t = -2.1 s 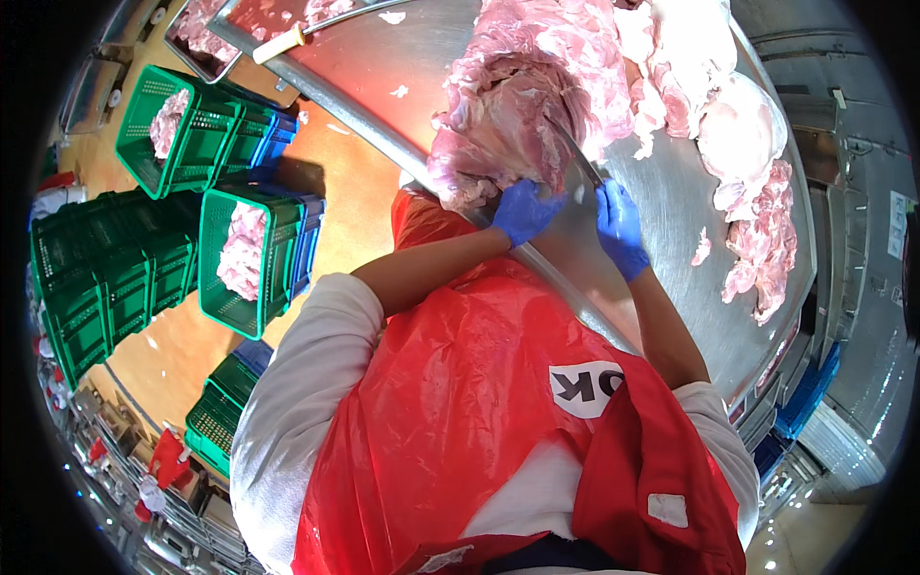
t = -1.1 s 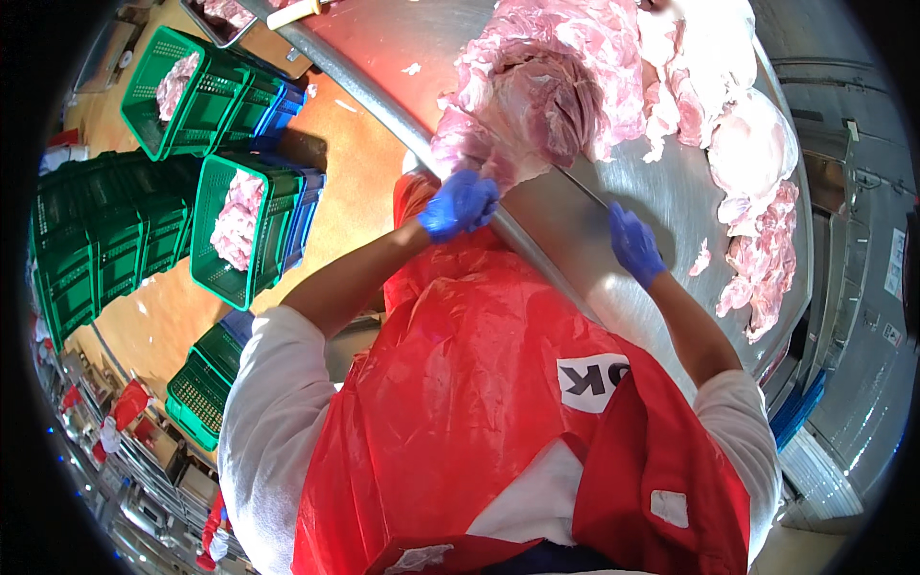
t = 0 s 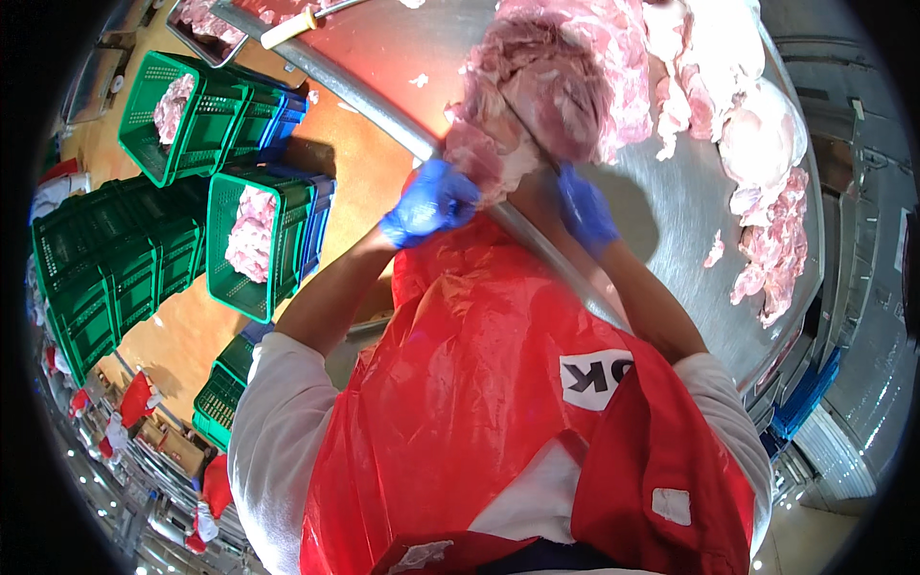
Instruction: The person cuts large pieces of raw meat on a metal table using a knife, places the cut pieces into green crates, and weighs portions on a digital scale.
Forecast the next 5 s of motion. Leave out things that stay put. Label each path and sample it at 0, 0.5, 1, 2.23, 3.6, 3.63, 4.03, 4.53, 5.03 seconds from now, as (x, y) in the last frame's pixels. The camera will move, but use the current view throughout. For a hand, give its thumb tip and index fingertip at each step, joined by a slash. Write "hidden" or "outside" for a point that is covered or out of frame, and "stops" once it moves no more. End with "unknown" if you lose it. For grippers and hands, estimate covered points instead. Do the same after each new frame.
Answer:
black-handled butcher knife: (546, 155) (516, 109) (522, 143) (634, 55) (615, 174) (612, 179) (580, 184) (631, 142) (575, 84)
large slab of raw meat: (572, 69) (572, 69) (572, 69) (572, 69) (575, 108) (575, 112) (567, 125) (574, 109) (597, 101)
meaty leg bone: (477, 155) (450, 115) (417, 57) (102, 208) hidden hidden hidden hidden hidden
round chunk of lean meat: hidden hidden hidden hidden (501, 106) (500, 103) (500, 115) (500, 127) (512, 126)
left hand: (463, 190)/(441, 214) (389, 73)/(398, 97) (338, 44)/(356, 44) unknown
right hand: (572, 189)/(568, 167) (520, 146)/(525, 142) (527, 194)/(529, 180) (621, 60)/(617, 64) (609, 166)/(599, 167) (604, 175)/(594, 175) (564, 192)/(555, 195) (619, 154)/(617, 162) (591, 108)/(593, 103)

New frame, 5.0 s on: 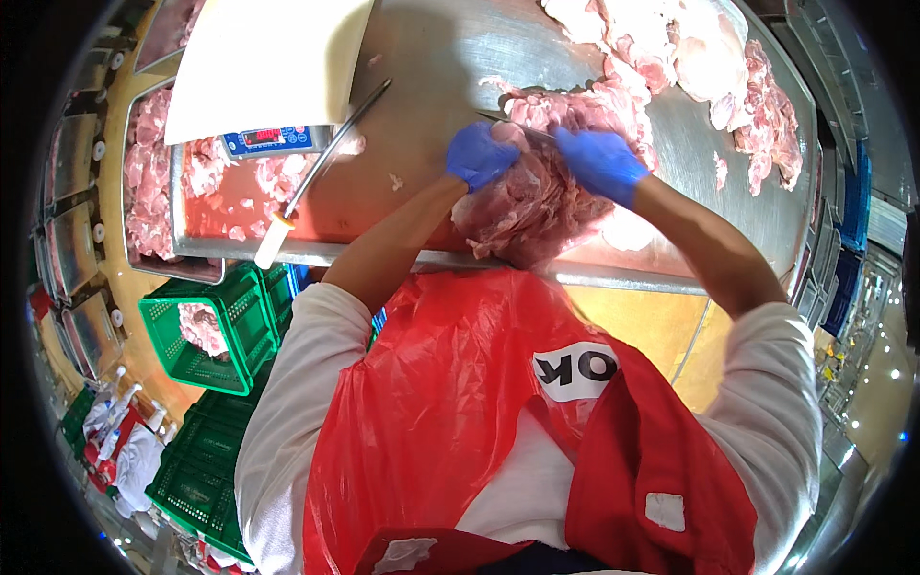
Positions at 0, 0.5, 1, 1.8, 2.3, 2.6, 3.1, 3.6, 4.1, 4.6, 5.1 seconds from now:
black-handled butcher knife: (543, 135) (590, 196) (573, 266) (540, 182) (555, 278) (548, 270) (487, 204) (583, 202) (615, 190) (637, 193) (638, 154)
large slab of raw meat: (572, 144) (536, 139) stops
round chunk of lean meat: (515, 198) (520, 206) (494, 219) (521, 213) (555, 223) (569, 189) (656, 190) hidden (248, 50) (233, 55) (233, 55)
left hand: (519, 146)/(501, 145) (529, 164)/(513, 147) (473, 198)/(460, 172) (483, 190)/(474, 159) (560, 180)/(574, 139) (624, 138)/(622, 129) (773, 56)/(774, 40) unknown
right hand: (571, 152)/(567, 142) (604, 215)/(604, 204) (591, 297)/(596, 291) (554, 207)/(552, 200) (535, 249)/(533, 259) (520, 235)/(516, 247) (469, 182)/(471, 206) (581, 199)/(575, 207) (609, 200)/(604, 208) (634, 193)/(627, 197) (635, 153)/(626, 153)

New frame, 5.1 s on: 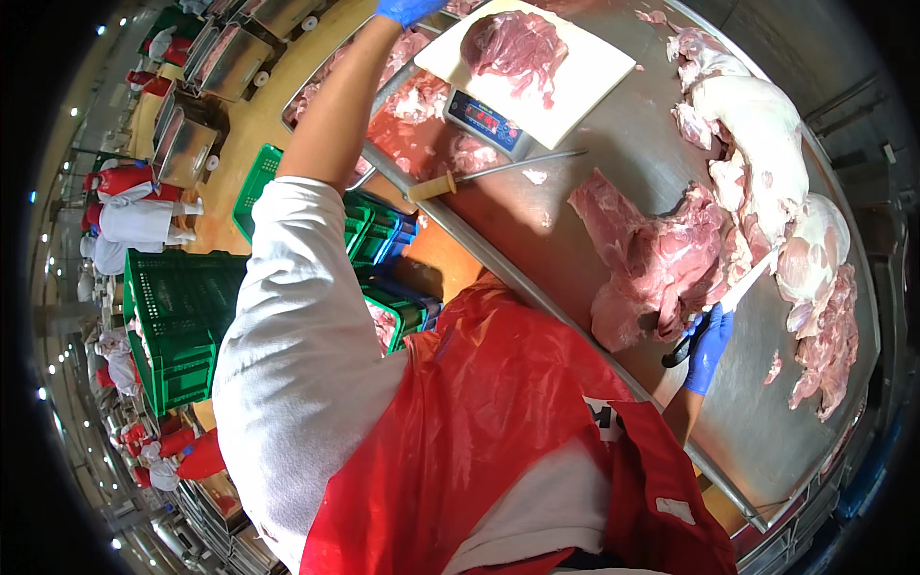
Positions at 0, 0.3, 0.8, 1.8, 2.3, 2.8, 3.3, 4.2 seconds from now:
black-handled butcher knife: (722, 306) (716, 291) (637, 146) (565, 96) (690, 135) (657, 184) (648, 181) (546, 95)
small meat trimming: hidden hidden hidden (530, 106) (484, 119) hidden hidden hidden
left hand: outside (541, 79)/(518, 74) (529, 96)/(518, 88) (529, 125)/(525, 106) (489, 121)/(488, 107) (557, 186)/(555, 177) outside (511, 70)/(503, 55)
right hand: (720, 304)/(714, 302) (714, 288)/(705, 288) (637, 157)/(646, 160) (577, 100)/(564, 92) (693, 141)/(695, 133) (648, 197)/(649, 204) (635, 185)/(632, 196) (534, 84)/(541, 96)

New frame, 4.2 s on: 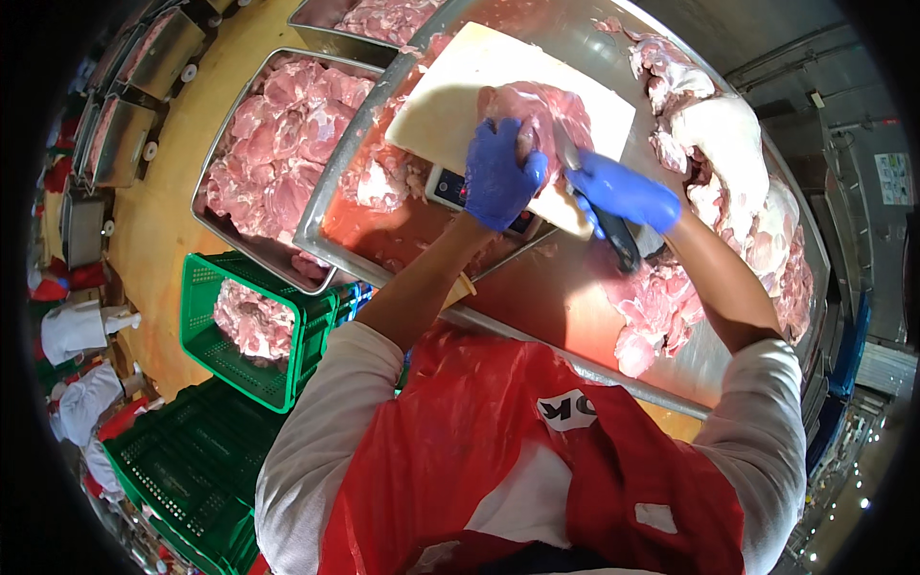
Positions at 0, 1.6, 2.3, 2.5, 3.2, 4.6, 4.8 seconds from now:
black-handled butcher knife: (582, 187) (658, 204) (650, 225) (595, 251) (576, 206) (592, 243) (635, 185)
round chunk of lean meat: (538, 126) (539, 159) (539, 159) (535, 161) (557, 134) stops
thin meat trimming: hidden hidden hidden hidden hidden (433, 145) (410, 46)
left hand: (529, 151)/(514, 127) (379, 129)/(380, 122) (439, 145)/(440, 105) (480, 176)/(483, 119) (411, 123)/(408, 108) (419, 144)/(416, 146) (379, 26)/(378, 37)
right hand: (568, 175)/(573, 185) (652, 200)/(642, 200) (648, 217)/(635, 216) (612, 226)/(595, 229) (593, 218)/(596, 223) (609, 266)/(615, 257) (628, 203)/(626, 213)

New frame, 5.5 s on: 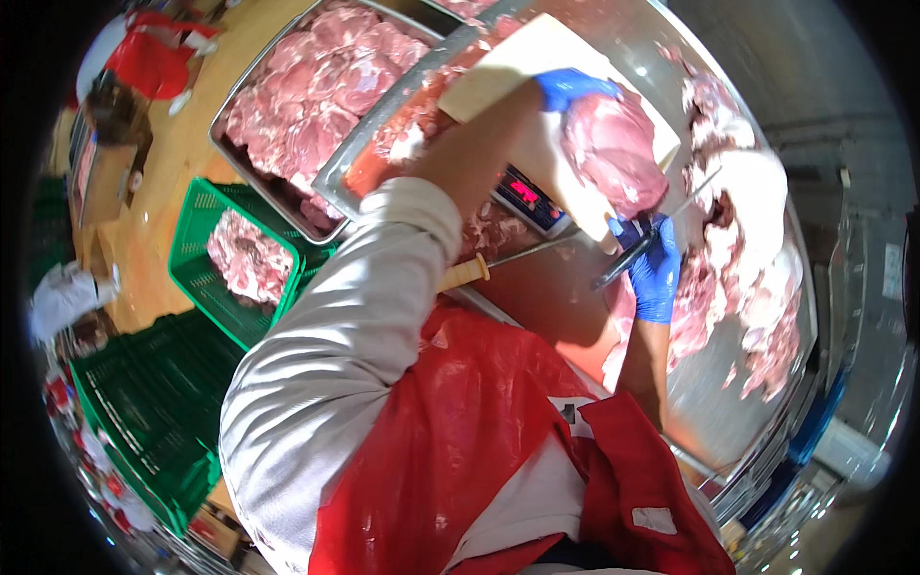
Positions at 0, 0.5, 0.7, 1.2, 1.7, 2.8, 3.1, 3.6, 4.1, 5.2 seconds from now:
black-handled butcher knife: (655, 230) (638, 186) (501, 124) (574, 273) (686, 422) (664, 346) (666, 353) (627, 329) (621, 307) (603, 310)
large slab of raw meat: (678, 309) (678, 309) (678, 309) (678, 309) (678, 309) (688, 307) (678, 300) (681, 298) (663, 324) (663, 324)
round chunk of lean meat: (615, 148) (569, 148) (413, 130) (287, 175) hidden hidden hidden hidden hidden hidden
floppy flap of meat: hidden hidden hidden hidden (642, 384) (656, 272) (632, 268) (632, 272) (615, 274) (591, 328)
left hand: (596, 101)/(609, 92) (553, 154)/(551, 112) (388, 140)/(381, 97) (226, 209)/(226, 201) (608, 337)/(647, 306) (632, 280)/(651, 254) (634, 297)/(644, 280) (621, 295)/(615, 282) (605, 273)/(605, 266) (574, 325)/(581, 322)
right hand: (672, 225)/(660, 221) (650, 171)/(632, 153) (491, 139)/(483, 125) (573, 244)/(553, 232) (684, 420)/(678, 413) (658, 351)/(653, 346) (661, 355)/(653, 355) (618, 344)/(623, 341) (615, 321)/(621, 313) (605, 334)/(608, 324)

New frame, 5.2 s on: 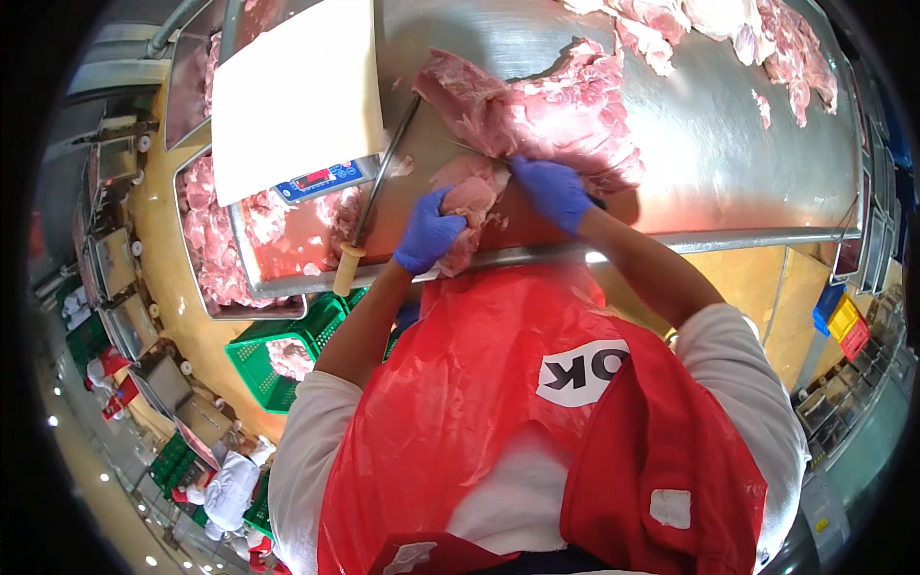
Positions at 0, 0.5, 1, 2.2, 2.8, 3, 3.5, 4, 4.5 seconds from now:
black-handled butcher knife: (506, 161) (589, 198) (688, 135) (672, 117) (690, 154) (658, 130) (671, 136) (564, 119) (580, 157)
large slab of raw meat: (546, 118) (546, 118) (546, 118) (608, 116) (613, 122) (613, 114) (607, 106) (613, 107) (611, 113)
floppy flap of meat: (466, 204) (354, 194) hidden hidden hidden hidden hidden hidden hidden
small strip of meat: hidden hidden hidden hidden hidden hidden hidden (539, 100) (521, 89)
left hand: (462, 212)/(470, 201) (280, 172)/(288, 150) unknown
right hand: (531, 180)/(528, 168) (610, 211)/(610, 201) (680, 140)/(681, 146) (664, 118)/(658, 125) (681, 145)/(674, 146) (655, 128)/(646, 120) (655, 145)/(655, 151) (564, 144)/(569, 141) (581, 178)/(583, 172)

